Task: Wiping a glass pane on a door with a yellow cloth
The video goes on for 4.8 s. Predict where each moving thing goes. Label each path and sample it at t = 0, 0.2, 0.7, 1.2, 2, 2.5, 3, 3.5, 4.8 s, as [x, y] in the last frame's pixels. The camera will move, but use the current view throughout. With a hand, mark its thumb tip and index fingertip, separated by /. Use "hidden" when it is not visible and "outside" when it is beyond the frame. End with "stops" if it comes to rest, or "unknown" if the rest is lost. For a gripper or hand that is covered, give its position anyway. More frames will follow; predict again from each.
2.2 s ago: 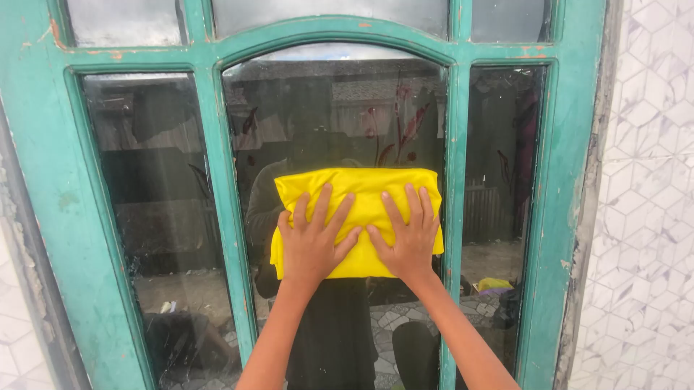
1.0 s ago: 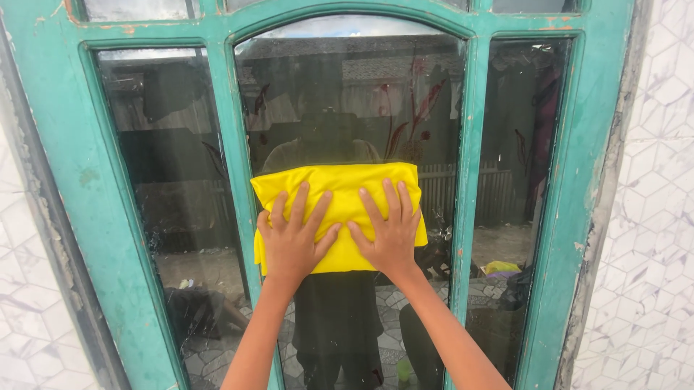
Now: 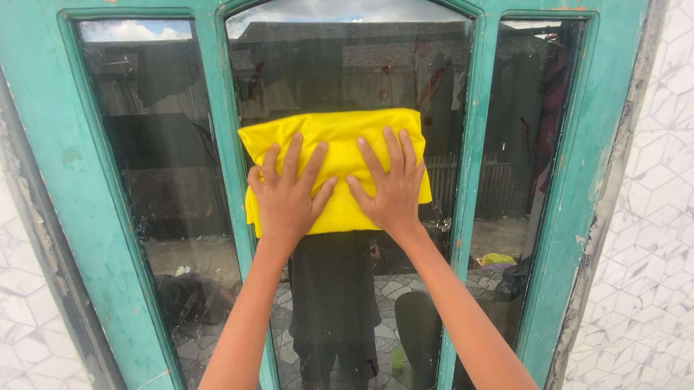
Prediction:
yellow cloth: [335, 171] [338, 193] [358, 132] [369, 168] [380, 133] [376, 186] [376, 142] [380, 170] [362, 227]
left hand: [332, 177]/[325, 144] [336, 200]/[329, 167] [356, 136]/[348, 99] [365, 174]/[361, 141] [379, 136]/[369, 101] [373, 192]/[369, 160] [374, 145]/[371, 111] [376, 176]/[372, 143] [358, 233]/[355, 203]
right hand: [347, 177]/[355, 140] [350, 199]/[358, 164] [370, 135]/[380, 95] [382, 173]/[391, 137] [396, 133]/[410, 97] [389, 190]/[399, 157] [388, 146]/[400, 106] [394, 175]/[403, 138] [373, 233]/[382, 200]

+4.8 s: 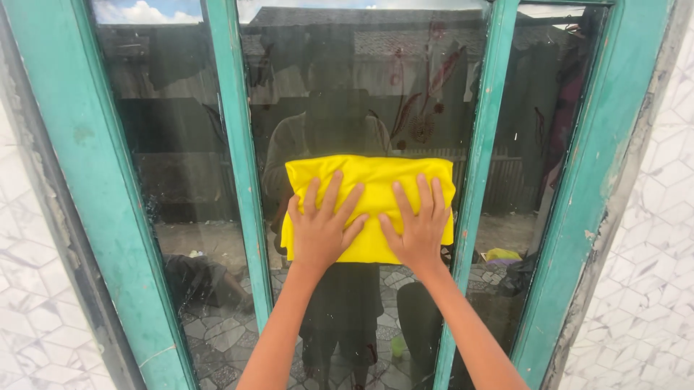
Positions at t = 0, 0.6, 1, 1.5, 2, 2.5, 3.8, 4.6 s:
yellow cloth: [369, 209] [346, 119] [342, 138] [343, 196] [341, 99] [342, 209] [371, 196] [391, 111]
left hand: [364, 215]/[362, 184] [341, 120]/[338, 83] [338, 142]/[331, 106] [338, 199]/[334, 167] [336, 98]/[329, 58] [337, 216]/[332, 185] [368, 202]/[367, 170] [389, 111]/[383, 74]
right hand: [379, 215]/[390, 183] [361, 124]/[371, 80] [356, 142]/[363, 100] [355, 198]/[363, 163] [357, 100]/[365, 54] [355, 214]/[360, 181] [386, 202]/[395, 169] [409, 113]/[425, 77]

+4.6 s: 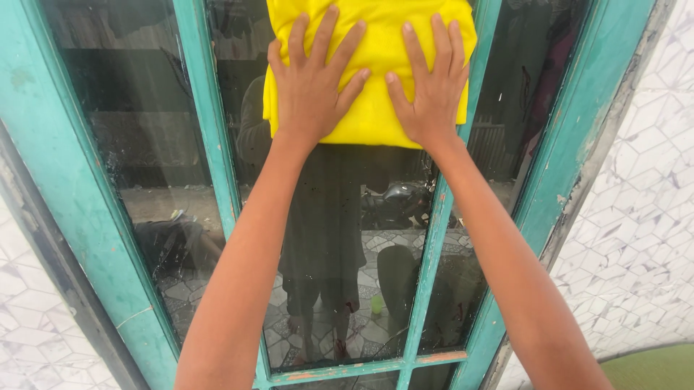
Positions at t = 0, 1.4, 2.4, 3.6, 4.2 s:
yellow cloth: [369, 67] [367, 81] [349, 70] [319, 59] [317, 136]
left hand: [366, 67]/[359, 23] [361, 83]/[360, 36] [341, 67]/[340, 22] [310, 55]/[304, 7] [309, 139]/[305, 101]
right hand: [388, 69]/[406, 28] [385, 86]/[395, 38] [369, 69]/[376, 18] [337, 57]/[343, 3] [333, 140]/[337, 99]

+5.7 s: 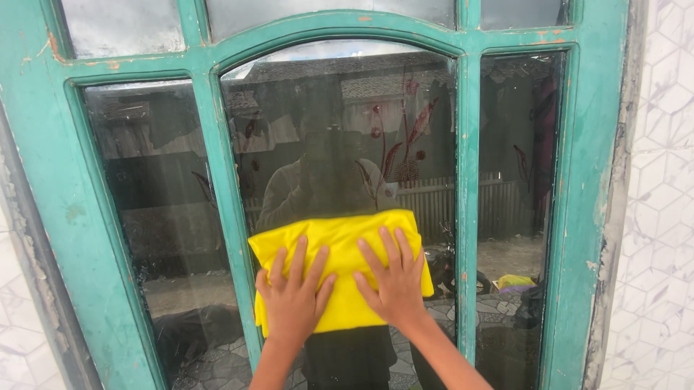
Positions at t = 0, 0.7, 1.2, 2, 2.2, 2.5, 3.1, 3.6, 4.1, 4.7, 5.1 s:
yellow cloth: [340, 272] [343, 173] [365, 267] [375, 174] [379, 203] [383, 272] [381, 179] [385, 234] [386, 235] [385, 250] [384, 306]
left hand: [333, 277]/[323, 249] [334, 172]/[326, 141] [356, 270]/[351, 241] [364, 169]/[358, 139] [369, 200]/[362, 170] [373, 273]/[370, 245] [370, 173]/[366, 143] [377, 231]/[373, 201] [377, 230]/[375, 202] [375, 248]/[373, 220] [378, 305]/[371, 283]
right hand: [355, 273]/[361, 241] [360, 171]/[359, 132] [378, 269]/[380, 235] [391, 170]/[390, 131] [393, 201]/[394, 164] [395, 271]/[399, 239] [397, 173]/[399, 137] [400, 231]/[404, 198] [399, 229]/[402, 197] [397, 249]/[400, 214] [399, 302]/[406, 274]

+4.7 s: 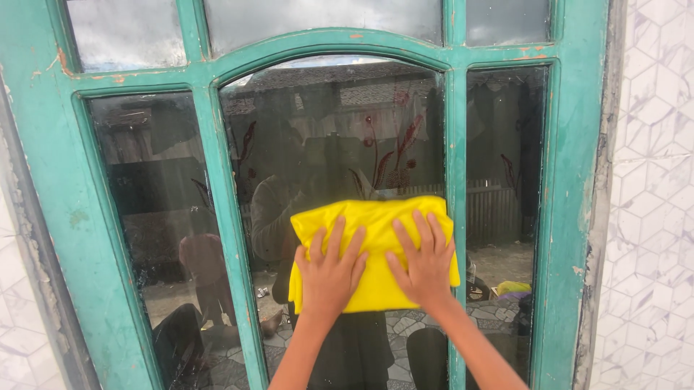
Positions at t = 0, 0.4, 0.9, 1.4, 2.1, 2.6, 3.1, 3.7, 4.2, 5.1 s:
yellow cloth: [374, 255] [374, 308] [347, 197] [331, 267] [315, 235] [316, 258] [321, 272] [314, 217] [322, 287] [313, 233]
left hand: [364, 253]/[362, 226] [368, 307]/[361, 286] [337, 190]/[335, 162] [320, 267]/[318, 241] [303, 230]/[301, 205] [306, 255]/[302, 229] [312, 271]/[302, 250] [304, 212]/[299, 185] [313, 287]/[302, 263] [312, 232]/[298, 196]
right hand: [386, 253]/[389, 220] [388, 304]/[395, 278] [362, 191]/[364, 157] [344, 266]/[344, 234] [327, 230]/[329, 197] [328, 254]/[328, 222] [333, 267]/[337, 239] [328, 212]/[328, 178] [334, 283]/[338, 255] [327, 230]/[329, 195]

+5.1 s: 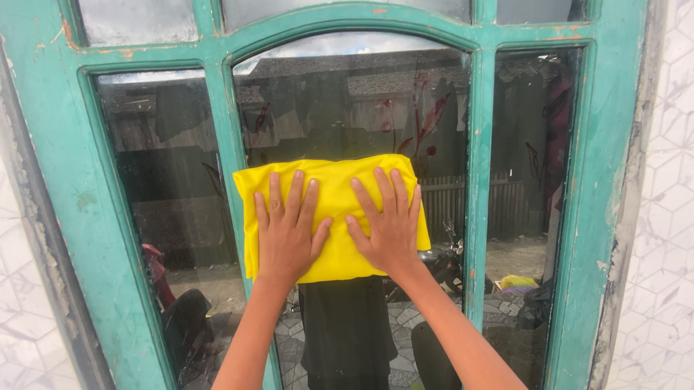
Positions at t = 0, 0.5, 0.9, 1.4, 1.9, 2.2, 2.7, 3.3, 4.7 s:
yellow cloth: [332, 219] [337, 271] [338, 250] [343, 208] [351, 261] [352, 236] [357, 198] [368, 222] [384, 222]
left hand: [330, 218]/[317, 180] [339, 276]/[321, 241] [339, 255]/[324, 220] [341, 210]/[328, 172] [352, 267]/[339, 233] [350, 240]/[339, 206] [354, 201]/[343, 165] [364, 223]/[354, 192] [380, 220]/[375, 192]
right hand: [346, 217]/[350, 179] [350, 270]/[361, 239] [348, 250]/[356, 214] [355, 207]/[362, 169] [363, 259]/[371, 226] [362, 235]/[370, 200] [368, 197]/[377, 159] [379, 219]/[387, 186] [395, 217]/[404, 185]

